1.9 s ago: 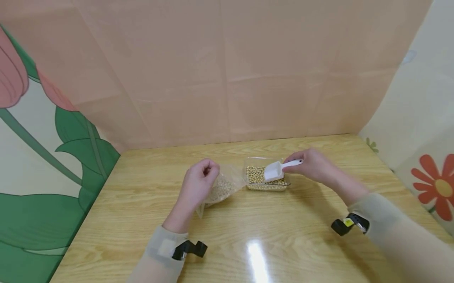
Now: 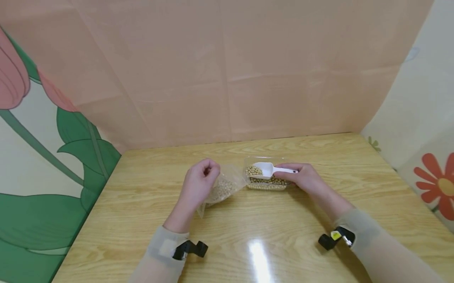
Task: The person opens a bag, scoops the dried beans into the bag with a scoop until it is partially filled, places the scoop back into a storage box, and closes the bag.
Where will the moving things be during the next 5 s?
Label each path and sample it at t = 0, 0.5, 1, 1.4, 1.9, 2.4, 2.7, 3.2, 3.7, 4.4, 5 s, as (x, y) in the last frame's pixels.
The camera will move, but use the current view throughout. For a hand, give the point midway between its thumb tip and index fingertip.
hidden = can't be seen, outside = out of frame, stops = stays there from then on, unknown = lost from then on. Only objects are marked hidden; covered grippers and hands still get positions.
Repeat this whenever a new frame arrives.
white plastic scoop: hidden (271, 165) (269, 163) (257, 167) (248, 170) (243, 171) (243, 170) (261, 164) (276, 167) (275, 171) (275, 174)

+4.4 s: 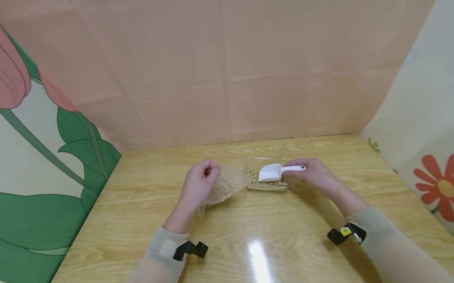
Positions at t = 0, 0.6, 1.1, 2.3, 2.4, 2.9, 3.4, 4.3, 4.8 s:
clear zip bag of beans: (223, 187) (224, 187) (224, 187) (218, 186) (218, 185) (217, 182) (224, 181) (230, 181) (232, 179)
white plastic scoop: (275, 171) (275, 174) (293, 175) stops
left hand: (226, 171) (226, 172) (224, 170) (218, 163) (219, 163) (212, 158) (214, 156) (216, 161) (219, 163)
right hand: (292, 170) (295, 171) (304, 159) (237, 173) (237, 174) (241, 170) (249, 164) (256, 160) (258, 158)

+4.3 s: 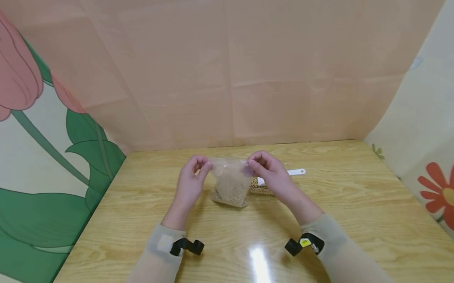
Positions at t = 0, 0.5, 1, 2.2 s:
right hand: (257, 163) (260, 161) (248, 154) (227, 165)

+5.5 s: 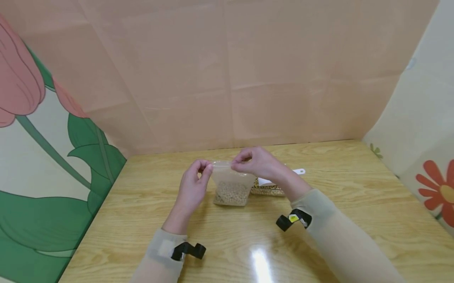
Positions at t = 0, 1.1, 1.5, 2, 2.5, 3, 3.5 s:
clear zip bag of beans: hidden (232, 185) (233, 185) (232, 185) (232, 185) (232, 186) (226, 194)

